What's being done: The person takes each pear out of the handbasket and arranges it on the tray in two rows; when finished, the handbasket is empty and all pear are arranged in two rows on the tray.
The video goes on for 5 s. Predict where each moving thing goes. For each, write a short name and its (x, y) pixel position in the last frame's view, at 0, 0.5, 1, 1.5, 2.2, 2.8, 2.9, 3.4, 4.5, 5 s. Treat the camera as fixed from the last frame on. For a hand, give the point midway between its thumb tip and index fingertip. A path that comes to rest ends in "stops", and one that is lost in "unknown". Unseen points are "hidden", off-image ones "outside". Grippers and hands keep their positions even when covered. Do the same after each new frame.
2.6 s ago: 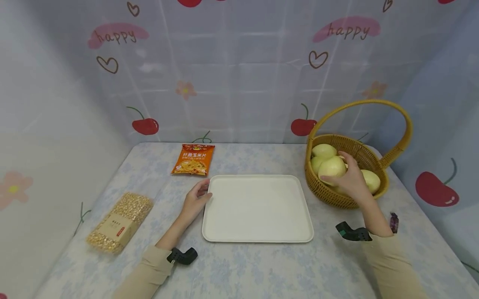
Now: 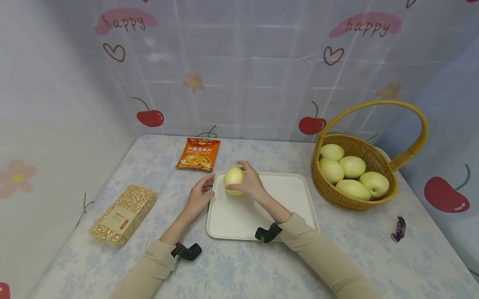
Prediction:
right hand: (233, 173) (233, 173) (236, 173) (233, 173) (237, 171) (239, 170) (241, 169) (283, 157) (339, 154) (340, 158)

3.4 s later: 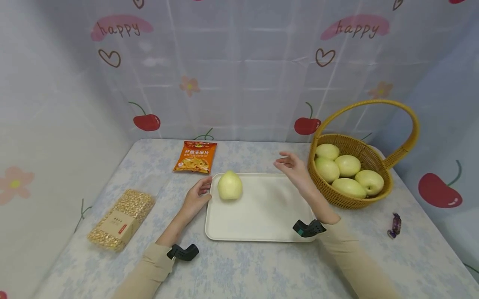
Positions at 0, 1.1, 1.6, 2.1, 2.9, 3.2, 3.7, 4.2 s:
pale yellow pear: (327, 169) (327, 169) (327, 169) (328, 170) (335, 156) (335, 155) (310, 159) (280, 174)
right hand: (279, 158) (334, 154) (335, 157) (333, 161) (344, 150) (344, 146) (318, 151) (286, 167)

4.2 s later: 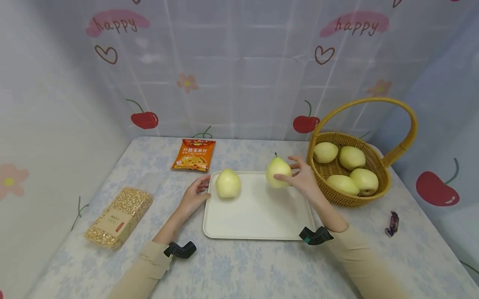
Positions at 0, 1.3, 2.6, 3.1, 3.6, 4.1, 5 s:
pale yellow pear: (278, 173) (257, 182) stops
right hand: (284, 165) (259, 174) (260, 173) (263, 170) (295, 159) (337, 156) (350, 161)

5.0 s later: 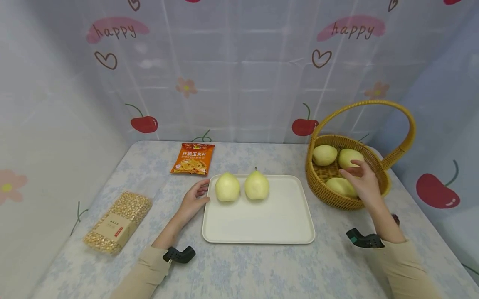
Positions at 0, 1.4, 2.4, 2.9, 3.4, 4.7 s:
pale yellow pear: (341, 188) (339, 185) (336, 181) (337, 180) (336, 179) (295, 173)
right hand: (349, 163) (340, 176) (333, 174) (337, 174) (337, 172) (297, 168)

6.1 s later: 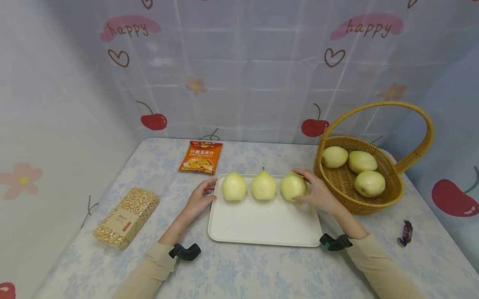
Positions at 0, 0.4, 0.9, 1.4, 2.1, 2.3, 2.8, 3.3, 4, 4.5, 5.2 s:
right hand: (295, 184) (294, 185) (294, 184) (295, 182) (324, 161) (336, 160) (372, 163) (379, 165) (379, 171) (376, 172) (372, 175)

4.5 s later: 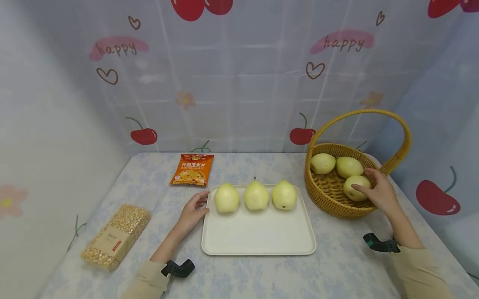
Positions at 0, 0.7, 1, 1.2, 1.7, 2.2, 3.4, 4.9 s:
pale yellow pear: (357, 189) (356, 187) (355, 187) (355, 187) (355, 186) (357, 176) (264, 200) (225, 234)
right hand: (362, 176) (359, 179) (358, 180) (357, 180) (358, 178) (363, 170) (269, 199) (224, 231)

